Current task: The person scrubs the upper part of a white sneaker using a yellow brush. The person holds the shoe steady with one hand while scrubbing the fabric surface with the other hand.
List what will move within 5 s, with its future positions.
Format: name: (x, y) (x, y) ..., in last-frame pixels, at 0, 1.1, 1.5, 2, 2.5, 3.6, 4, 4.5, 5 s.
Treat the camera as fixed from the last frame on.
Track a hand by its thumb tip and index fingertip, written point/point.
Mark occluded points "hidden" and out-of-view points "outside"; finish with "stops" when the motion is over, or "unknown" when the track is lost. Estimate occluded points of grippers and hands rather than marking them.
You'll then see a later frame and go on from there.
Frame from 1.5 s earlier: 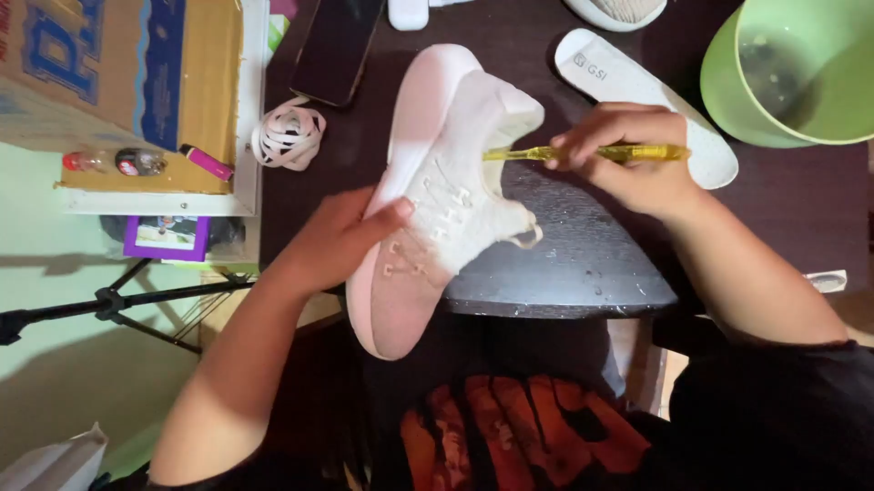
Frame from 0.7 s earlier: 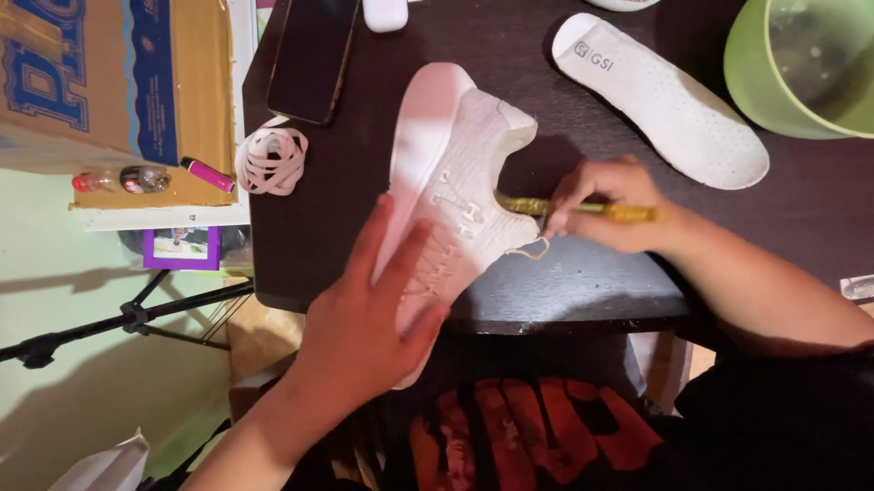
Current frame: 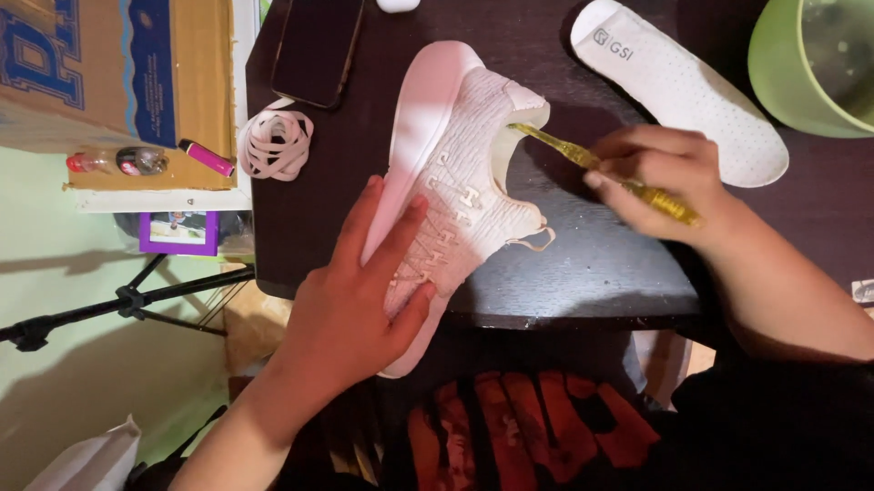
white knit sneaker: (448, 202) (451, 201) (450, 201) (451, 200) (450, 199) (474, 215) (474, 210) (476, 206) (465, 203)
yellow toothbrush: (598, 168) (602, 171) (598, 244) (599, 235) (618, 165) (642, 173) (621, 183) (621, 163) (630, 153)
left hand: (430, 290)/(420, 205) (433, 289)/(422, 202) (433, 292)/(422, 204) (433, 292)/(422, 204) (430, 291)/(419, 202) (446, 296)/(442, 210) (442, 295)/(444, 211) (449, 296)/(448, 211) (478, 325)/(469, 235)
right hand: (590, 176)/(607, 189) (605, 186)/(610, 196) (577, 255)/(597, 263) (577, 237)/(612, 258) (606, 174)/(629, 183) (700, 92)/(675, 155) (665, 122)/(635, 178) (695, 99)/(647, 181) (657, 152)/(628, 155)

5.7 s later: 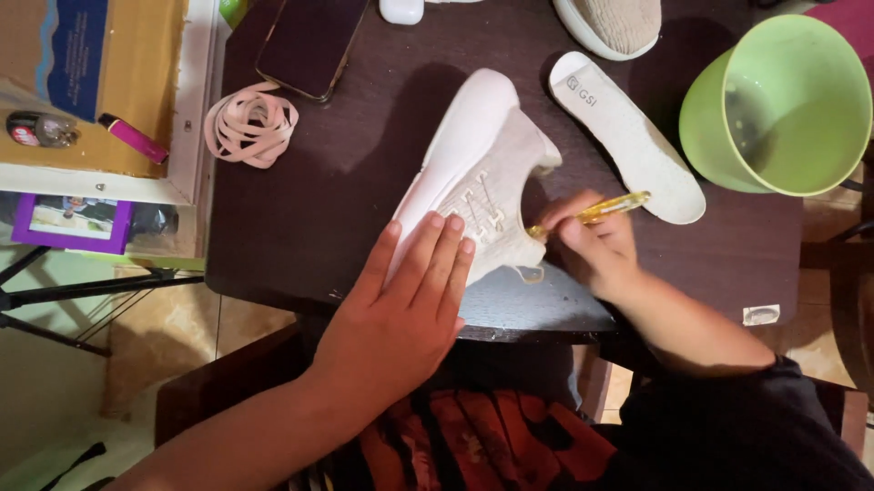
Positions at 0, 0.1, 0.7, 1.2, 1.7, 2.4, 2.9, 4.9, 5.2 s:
white knit sneaker: (471, 214) (470, 214) (466, 211) (459, 209) (440, 198) (459, 201) (469, 202) (484, 206) (484, 206)
yellow toothbrush: (576, 218) (598, 185) (594, 190) (623, 164) (643, 179) (661, 164) (671, 189) (624, 186) (638, 183)
left hand: (459, 309)/(472, 238) (455, 296)/(469, 237) (446, 292)/(465, 238) (446, 304)/(434, 269) (428, 264)/(419, 185) (448, 271)/(468, 219) (432, 260)/(474, 224) outside (558, 391)/(526, 408)
right hand: (564, 226)/(550, 228) (613, 186)/(596, 188) (615, 193)/(607, 191) (698, 180)/(675, 179) (682, 156)/(697, 179) (686, 163)/(688, 169) (703, 188)/(698, 193) (600, 183)/(593, 175) (612, 176)/(606, 171)

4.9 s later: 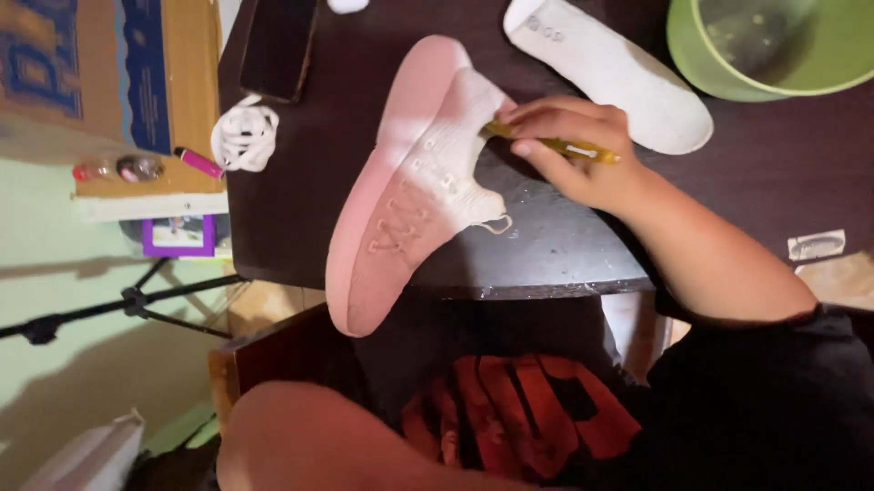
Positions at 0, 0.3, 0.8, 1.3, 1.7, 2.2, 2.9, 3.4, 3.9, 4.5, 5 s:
white knit sneaker: (417, 184) (417, 184) (417, 182) (394, 181) (394, 187) (399, 185) (393, 179) (385, 180) (396, 178) stops
yellow toothbrush: (544, 140) (558, 134) (596, 121) (547, 174) (556, 159) (535, 225) (549, 157) (547, 177) (587, 145) (602, 141) (558, 221)
left hand: outside (363, 352)/(318, 367) (431, 263)/(392, 189) (400, 260)/(397, 200) (377, 243)/(408, 213) (383, 241)/(410, 213) (387, 246)/(397, 209) (375, 230)/(397, 211) (379, 241)/(405, 208) (382, 243)/(411, 208) (374, 236)/(405, 209)
right hand: (515, 142)/(511, 135) (524, 133)/(520, 129) (553, 132)/(580, 133) (536, 179)/(556, 186) (539, 166)/(555, 165) (548, 214)/(531, 212) (543, 172)/(555, 173) (545, 173)/(562, 186) (587, 152)/(593, 171) (598, 146)/(605, 164) (544, 205)/(560, 221)

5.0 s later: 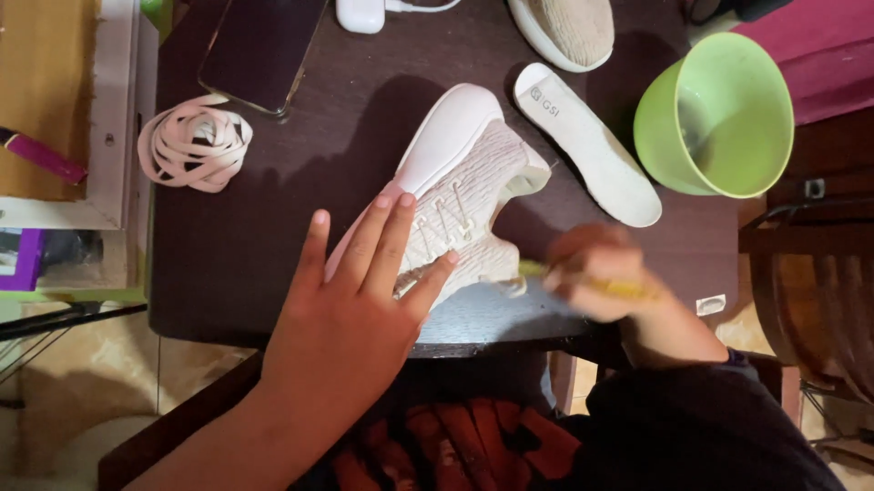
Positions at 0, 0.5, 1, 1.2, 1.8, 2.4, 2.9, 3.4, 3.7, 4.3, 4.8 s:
white knit sneaker: (441, 218) (439, 224) (432, 217) (423, 214) (413, 214) (409, 213) (422, 215) (439, 227) (447, 238) (464, 238) (472, 240)
yellow toothbrush: (576, 278) (564, 247) (564, 255) (574, 228) (600, 192) (550, 237) (573, 194) (617, 200) (676, 207) (587, 247) (609, 237)
left hand: (413, 283)/(453, 256) (423, 281)/(453, 262) (428, 285)/(444, 270) (413, 283)/(442, 266) (412, 273)/(441, 265) (400, 319)/(457, 242) (423, 284)/(478, 249) (398, 305)/(455, 223) (404, 306)/(430, 209) (431, 319)/(462, 259) (439, 339)/(493, 289)
right hand: (562, 262)/(577, 278) (564, 246)/(570, 256) (550, 251)/(560, 261) (567, 233)/(580, 245) (606, 191)/(636, 198) (546, 238)/(555, 240) (570, 211)/(591, 210) (648, 212)/(643, 202) (725, 230)/(699, 213) (580, 258)/(584, 251) (602, 239)/(598, 243)

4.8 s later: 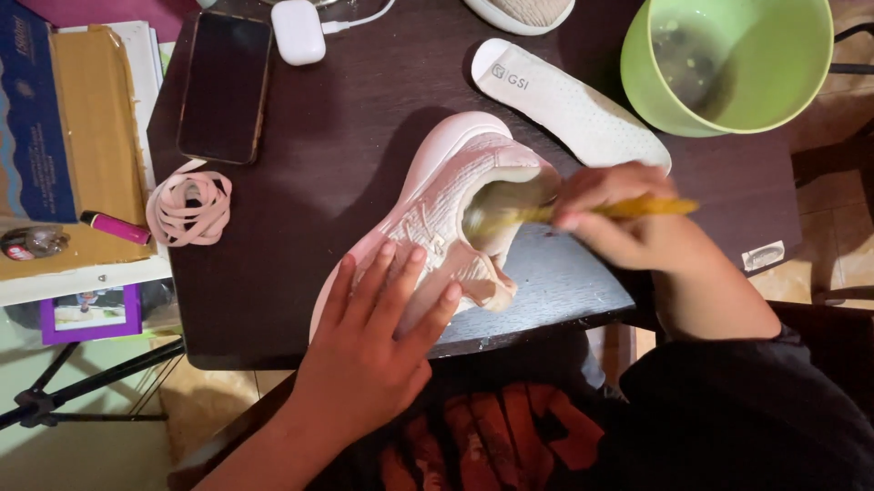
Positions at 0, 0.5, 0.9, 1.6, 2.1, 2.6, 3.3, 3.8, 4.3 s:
white knit sneaker: (430, 243) (430, 241) (433, 241) (444, 248) (430, 242) (407, 231) (410, 236) stops
yellow toothbrush: (576, 211) (615, 181) (614, 181) (570, 227) (583, 230) (578, 216) (531, 235) (578, 197) (556, 210)
left hand: (417, 344)/(454, 290) (420, 336)/(458, 293) (424, 336)/(462, 293) (457, 335)/(479, 302) (416, 343)/(461, 289) (412, 297)/(416, 235) (393, 288)/(410, 233) (397, 289)/(404, 214) (400, 289)/(393, 210)
right hand: (568, 216)/(566, 220) (585, 192)/(599, 190) (578, 199)/(588, 200) (560, 244)/(562, 233) (584, 238)/(590, 232) (608, 216)/(608, 208) (531, 247)/(539, 237) (591, 190)/(618, 179) (563, 217)/(584, 203)

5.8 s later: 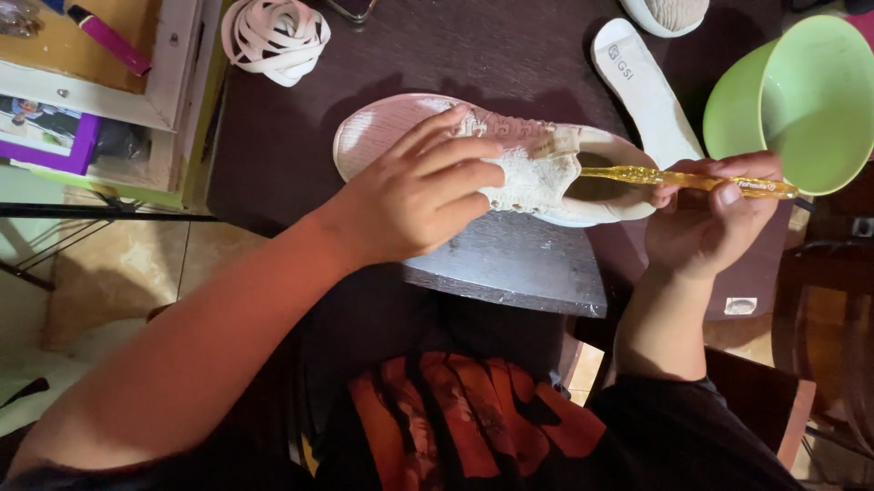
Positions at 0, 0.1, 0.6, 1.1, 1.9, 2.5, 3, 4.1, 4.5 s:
white knit sneaker: (494, 161) (494, 161) (494, 164) (493, 165) (495, 164) (500, 132) (508, 124) stops
yellow toothbrush: (669, 179) (669, 179) (675, 181) (672, 181) (666, 179) (647, 170) (630, 170) (636, 170) (670, 155)
left hand: (488, 185)/(471, 202) (498, 183)/(485, 197) (436, 221)/(459, 129) (470, 214)/(477, 146) (440, 180)/(456, 159) (442, 134)/(432, 134) (442, 123)/(427, 97) (405, 120)/(414, 84) (449, 159)/(428, 96)
right hand: (721, 183)/(716, 176) (720, 185)/(717, 177) (735, 187)/(741, 184) (725, 190)/(724, 182) (711, 187)/(713, 177) (686, 176)/(686, 171) (664, 173)/(663, 168) (669, 175)/(667, 170) (724, 167)/(721, 160)

